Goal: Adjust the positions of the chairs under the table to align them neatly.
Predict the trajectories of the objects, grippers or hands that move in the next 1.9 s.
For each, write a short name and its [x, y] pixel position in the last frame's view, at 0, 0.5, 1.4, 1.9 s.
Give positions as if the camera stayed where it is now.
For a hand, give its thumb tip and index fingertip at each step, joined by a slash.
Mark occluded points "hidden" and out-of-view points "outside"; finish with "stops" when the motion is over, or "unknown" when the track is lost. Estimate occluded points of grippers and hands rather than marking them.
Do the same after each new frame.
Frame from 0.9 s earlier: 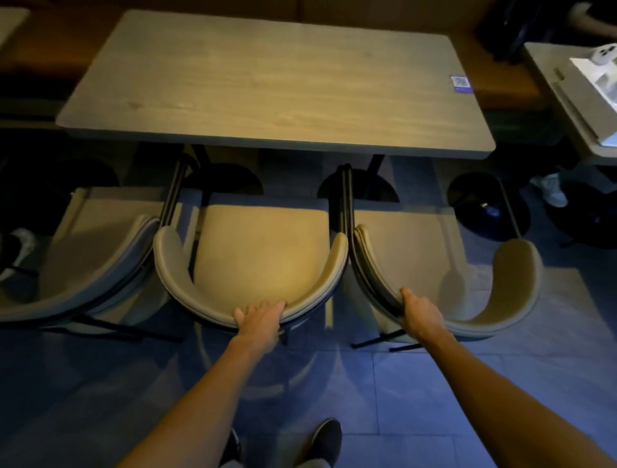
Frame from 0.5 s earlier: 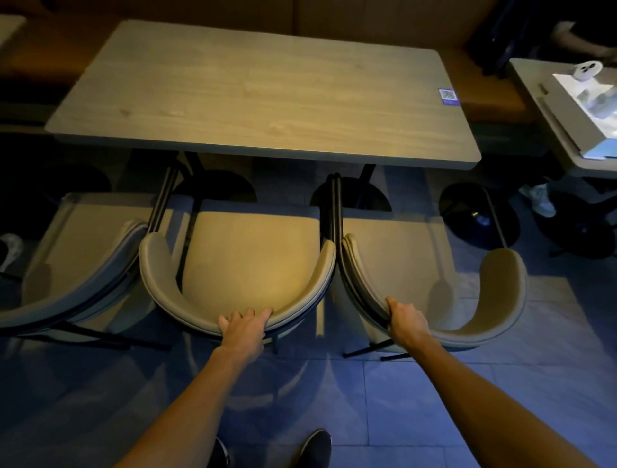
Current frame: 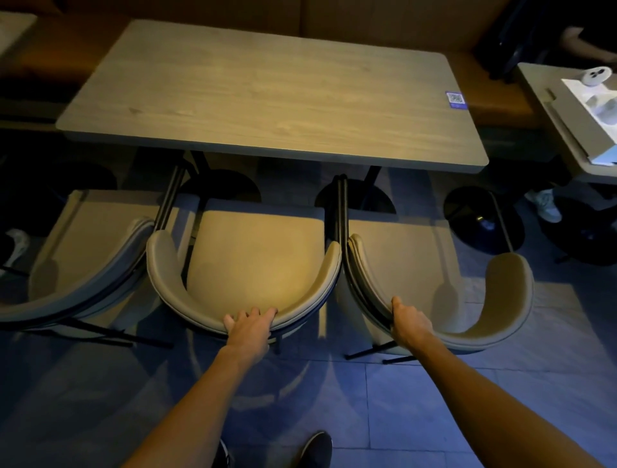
beige curved-back chair: [85, 264] [85, 264] [95, 256] [85, 255]
left hand: [262, 333]/[274, 309] [150, 319]/[152, 291] outside [33, 317]/[25, 307]
right hand: [395, 322]/[396, 310] [275, 271]/[288, 250] [74, 298]/[72, 291] [68, 305]/[67, 290]

